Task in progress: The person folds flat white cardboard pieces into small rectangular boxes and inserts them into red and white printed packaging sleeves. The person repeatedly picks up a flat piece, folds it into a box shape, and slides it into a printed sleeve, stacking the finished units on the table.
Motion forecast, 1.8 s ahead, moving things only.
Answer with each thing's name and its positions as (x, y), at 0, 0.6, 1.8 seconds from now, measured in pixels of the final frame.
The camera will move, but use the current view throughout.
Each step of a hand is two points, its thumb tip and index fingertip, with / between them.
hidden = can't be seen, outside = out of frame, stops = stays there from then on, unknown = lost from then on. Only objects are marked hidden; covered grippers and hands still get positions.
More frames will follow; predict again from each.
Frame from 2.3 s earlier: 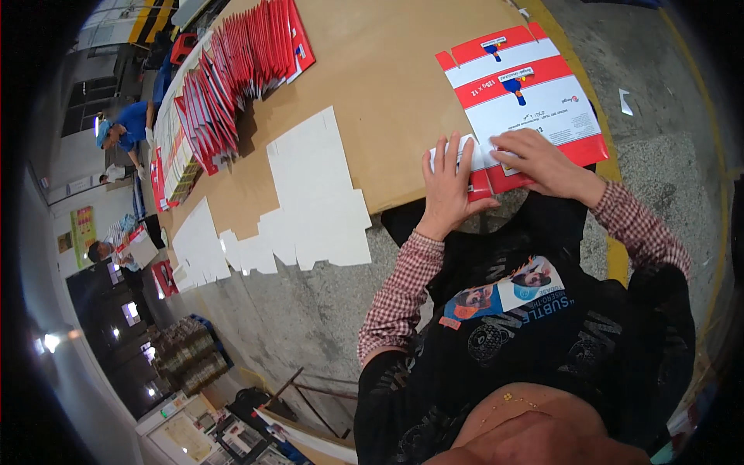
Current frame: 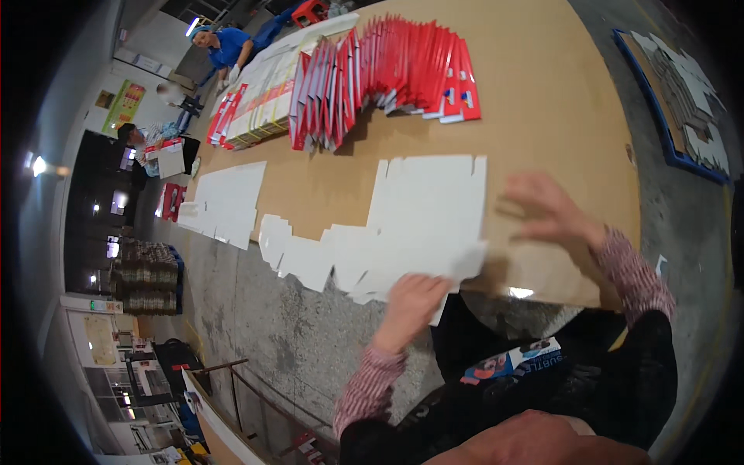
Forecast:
white carton blank with red printed side: (424, 223) (601, 239) (617, 243)
left hand: (446, 297)/(455, 283) (562, 278)/(559, 270) (565, 347)/(580, 303)
right hand: (521, 215)/(511, 181) (631, 282)/(642, 265) (611, 294)/(622, 265)

